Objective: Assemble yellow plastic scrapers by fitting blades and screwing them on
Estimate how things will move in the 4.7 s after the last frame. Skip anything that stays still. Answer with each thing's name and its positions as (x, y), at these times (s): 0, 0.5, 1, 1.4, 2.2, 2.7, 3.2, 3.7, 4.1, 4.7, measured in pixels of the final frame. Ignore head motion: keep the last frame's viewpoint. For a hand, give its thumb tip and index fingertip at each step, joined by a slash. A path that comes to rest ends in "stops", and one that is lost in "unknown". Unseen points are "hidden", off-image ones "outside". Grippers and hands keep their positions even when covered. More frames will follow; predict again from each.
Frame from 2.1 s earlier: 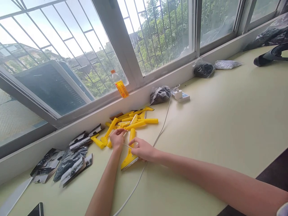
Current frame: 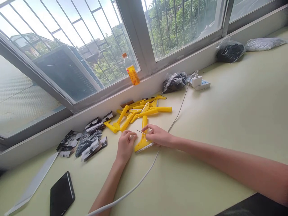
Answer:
small metal screw: (134, 136) (140, 137) hidden hidden hidden hidden hidden hidden hidden hidden
left hand: (137, 135)/(138, 135) (140, 138)/(141, 137) (139, 136)/(141, 135) (140, 136)/(141, 135) (139, 137)/(137, 135) (140, 137)/(139, 134) (140, 137)/(139, 135) (138, 136)/(137, 133) (139, 137)/(141, 135) (139, 137)/(143, 138)
right hand: (147, 139)/(143, 133) (145, 136)/(145, 135) (141, 139)/(144, 141) (142, 137)/(144, 139) (141, 139)/(143, 141) (140, 138)/(143, 141) (140, 137)/(143, 140) (140, 137)/(142, 140) (140, 137)/(142, 139) (140, 139)/(140, 140)

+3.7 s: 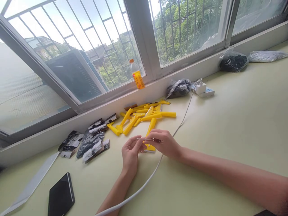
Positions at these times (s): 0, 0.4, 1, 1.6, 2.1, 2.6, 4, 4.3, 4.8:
small thin screwdriver: (150, 139) (149, 138) (150, 138) (150, 136) (149, 136) (149, 139) (145, 140) stops
left hand: (143, 140)/(141, 137) (144, 140)/(145, 139) (143, 140)/(147, 142) (144, 142)/(147, 139) (142, 140)/(145, 140) (143, 141)/(146, 140) (131, 137)/(131, 135) stops

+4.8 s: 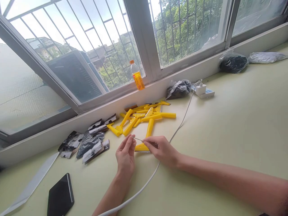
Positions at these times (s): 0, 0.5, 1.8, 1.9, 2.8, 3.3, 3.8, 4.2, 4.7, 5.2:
right hand: (145, 144)/(142, 149) (144, 146)/(146, 149) (144, 141)/(148, 143) (144, 141)/(149, 145) (143, 142)/(147, 148) (144, 139)/(147, 149) (144, 139)/(146, 149) (143, 142)/(146, 149) (143, 142)/(150, 149) (144, 143)/(150, 146)

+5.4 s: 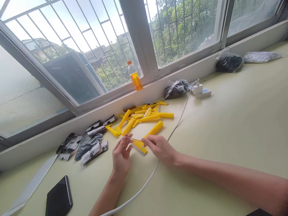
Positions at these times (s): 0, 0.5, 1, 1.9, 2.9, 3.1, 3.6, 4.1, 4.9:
right hand: (143, 140)/(148, 148) (144, 139)/(148, 143) (144, 141)/(147, 143) (144, 141)/(147, 141) (144, 137)/(150, 142) (144, 137)/(148, 140) (144, 139)/(149, 141) stops

